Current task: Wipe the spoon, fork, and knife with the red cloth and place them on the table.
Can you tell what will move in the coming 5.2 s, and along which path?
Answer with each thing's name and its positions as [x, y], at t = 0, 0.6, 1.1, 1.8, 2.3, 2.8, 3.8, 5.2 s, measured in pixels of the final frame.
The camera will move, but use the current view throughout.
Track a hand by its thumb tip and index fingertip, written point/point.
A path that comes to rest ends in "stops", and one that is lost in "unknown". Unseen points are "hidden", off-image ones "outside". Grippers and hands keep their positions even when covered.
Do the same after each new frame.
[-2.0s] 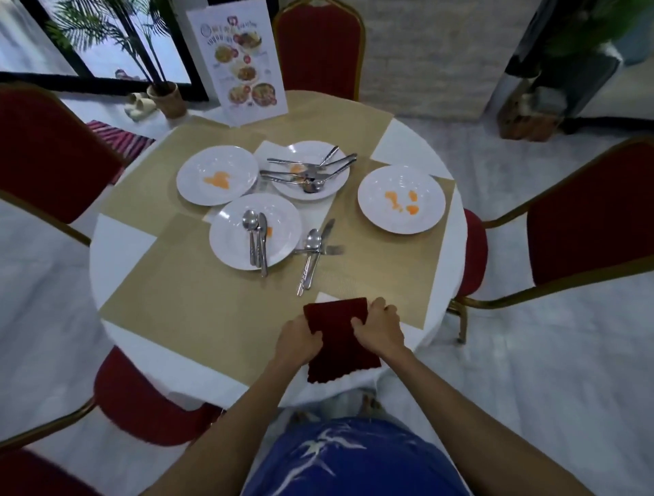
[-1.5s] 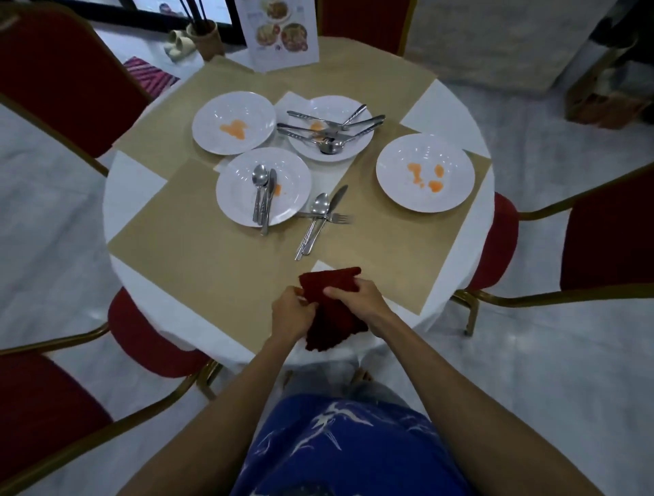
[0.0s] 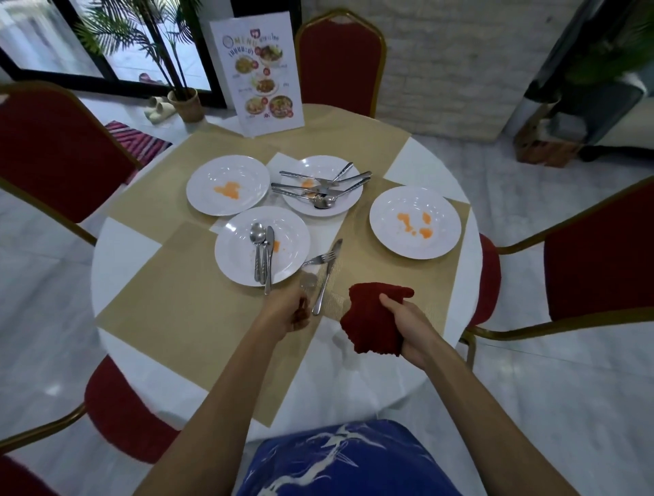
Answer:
red cloth: [372, 318] [373, 278] [395, 299] [390, 281] [380, 315] [407, 305] [439, 314] [411, 287]
metal spoon: [306, 291] [354, 283] [372, 300] [373, 310] [363, 286] [367, 280] [371, 304] [373, 304]
left hand: [305, 297]/[306, 302] [348, 299]/[351, 308] [360, 300]/[357, 313] [384, 307]/[384, 321] [342, 267]/[347, 275] [354, 271]/[358, 277] [383, 299]/[381, 306] [324, 290]/[313, 296]
right hand: [381, 296]/[369, 301] [392, 263]/[363, 263] [400, 289]/[391, 286] [398, 273]/[394, 264] [376, 293]/[368, 307] [397, 294]/[394, 296] [441, 303]/[441, 305] [419, 263]/[396, 286]

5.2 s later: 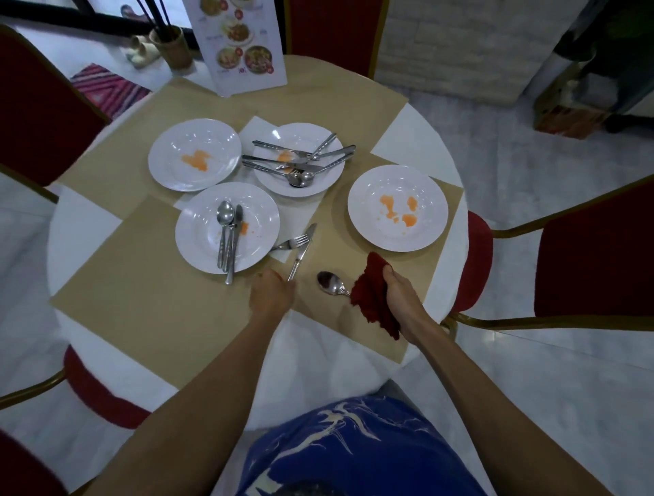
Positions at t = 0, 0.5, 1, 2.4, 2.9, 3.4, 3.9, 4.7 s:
red cloth: [374, 295] [346, 295] [304, 278] [352, 330] [403, 301] [441, 304] [429, 295] [423, 289]
metal table knife: [301, 254] [277, 278] [273, 326] [303, 273] [376, 258] [396, 265] [408, 254] [403, 242]
left hand: [292, 281]/[281, 286] [282, 291]/[278, 301] [294, 302]/[288, 318] [297, 223]/[303, 228] [358, 251]/[359, 261] [370, 267]/[371, 273] [378, 256]/[379, 263] [367, 249]/[364, 262]
right hand: [390, 264]/[363, 287] [365, 272]/[336, 289] [310, 264]/[304, 268] [332, 296]/[314, 307] [393, 284]/[386, 286] [437, 285]/[431, 294] [425, 277]/[425, 281] [413, 271]/[410, 281]

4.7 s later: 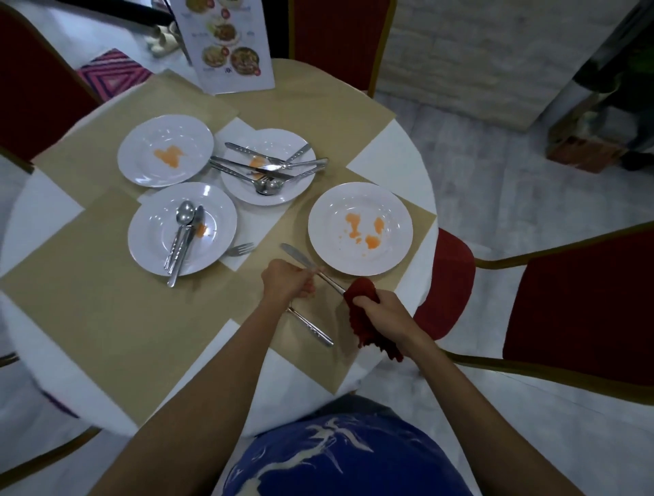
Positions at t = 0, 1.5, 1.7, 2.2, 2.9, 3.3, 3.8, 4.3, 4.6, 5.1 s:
red cloth: [366, 318] [290, 317] [283, 288] [278, 260] [312, 261] [291, 260] [279, 258] [290, 258] [286, 243] [304, 263]
metal fork: [230, 253] [228, 264] [237, 262] [286, 249] [282, 247] [281, 253] [272, 253] [262, 239] [286, 254] [286, 257]
left hand: [317, 268]/[311, 281] [234, 239]/[232, 240] [238, 232]/[232, 238] [264, 278]/[259, 280] [274, 264]/[269, 276] [270, 265]/[283, 264] [261, 261]/[269, 268] [254, 241]/[259, 257] [280, 263]/[274, 280] [269, 272]/[269, 287]
right hand: [357, 298]/[356, 308] [301, 281]/[287, 293] [289, 261]/[275, 264] [278, 238]/[277, 241] [315, 228]/[311, 242] [282, 240]/[273, 245] [271, 233]/[264, 245] [302, 209]/[279, 235] [291, 214]/[283, 233] [298, 225]/[301, 239]

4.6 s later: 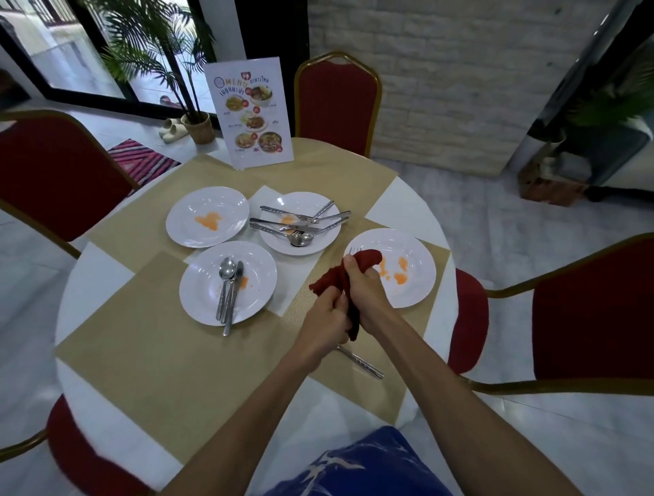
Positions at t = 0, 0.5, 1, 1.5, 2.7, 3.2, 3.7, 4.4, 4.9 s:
red cloth: [341, 280] [357, 296] [352, 301] [366, 330] [432, 348] [430, 343] [420, 343] [416, 348] [414, 348]
metal fork: [344, 288] [342, 292] [349, 302] [345, 306] [349, 316] [353, 324] stops
left hand: [345, 295]/[343, 310] [335, 304]/[337, 317] [344, 303]/[344, 321] [318, 289]/[322, 298] [351, 319]/[356, 321] [360, 327]/[357, 327] [355, 336]/[361, 340] [358, 337]/[365, 341] [359, 338]/[367, 343]
right hand: [344, 255]/[337, 272] [350, 264]/[351, 277] [345, 278]/[339, 285] [347, 314]/[348, 316] [416, 328]/[417, 338] [411, 326]/[414, 332] [404, 328]/[406, 333] [403, 329]/[405, 328] [403, 330]/[406, 327]

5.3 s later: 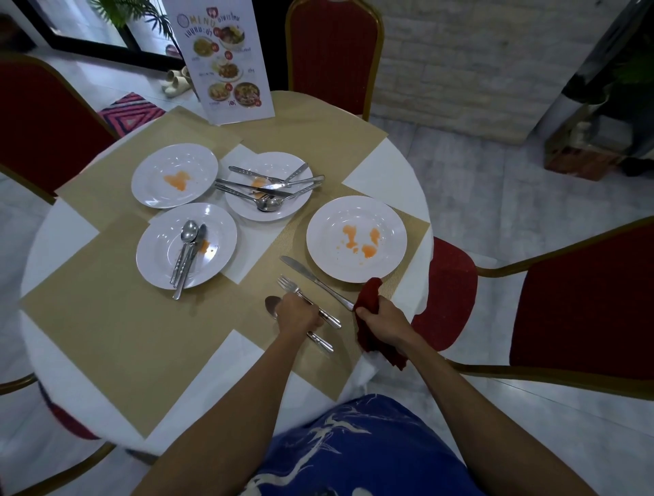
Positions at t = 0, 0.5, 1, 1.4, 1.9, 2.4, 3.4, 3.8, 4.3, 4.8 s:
red cloth: [370, 325] [369, 325] [369, 325] [370, 324] [381, 317] [378, 323] [325, 303] [267, 310] [202, 321] [181, 334]
left hand: [315, 313]/[317, 319] [319, 317]/[318, 324] [319, 317]/[320, 325] [318, 318]/[321, 325] [313, 316]/[317, 325] [318, 316]/[329, 326] [279, 288]/[284, 297] [210, 282]/[212, 285] [164, 275]/[168, 280] [182, 283]/[169, 284]
right hand: [358, 307]/[366, 304] [358, 307]/[366, 303] [358, 307]/[365, 305] [358, 307]/[364, 306] [365, 295]/[366, 303] [361, 301]/[361, 310] [313, 265]/[315, 277] [272, 276]/[256, 286] [208, 289]/[189, 299] [195, 300]/[171, 310]

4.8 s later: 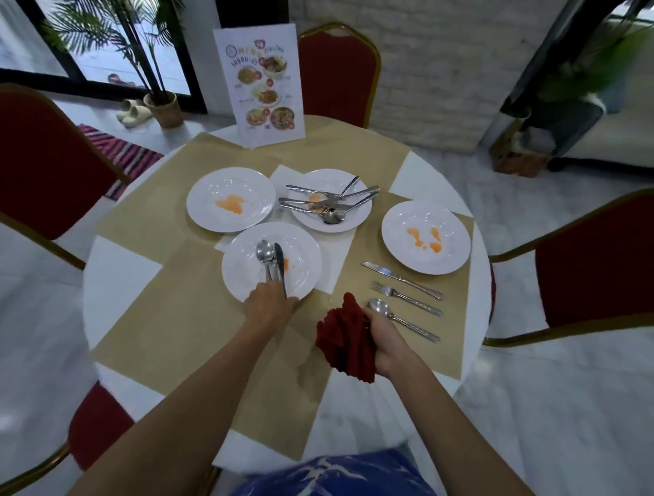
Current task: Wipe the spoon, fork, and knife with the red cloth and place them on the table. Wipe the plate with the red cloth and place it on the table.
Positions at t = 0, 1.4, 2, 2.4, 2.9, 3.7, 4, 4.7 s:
red cloth: [346, 339] [492, 316] [442, 233] [457, 257] [443, 281] [453, 281] [450, 246] [449, 234]
white plate: [426, 236] [430, 236] [462, 256] [445, 263] [435, 249] [433, 243] [464, 253] [465, 254]
left hand: [293, 299]/[278, 302] [412, 238]/[391, 240] [415, 236]/[420, 243] [397, 245]/[404, 250] [385, 232]/[399, 239] [388, 218]/[391, 233] [413, 223]/[426, 239] [420, 223]/[429, 236]
right hand: [347, 305]/[331, 318] [503, 290]/[488, 297] [446, 224]/[439, 223] [465, 268]/[446, 259] [438, 292]/[418, 261] [472, 290]/[428, 276] [452, 261]/[424, 238] [457, 255]/[444, 223]

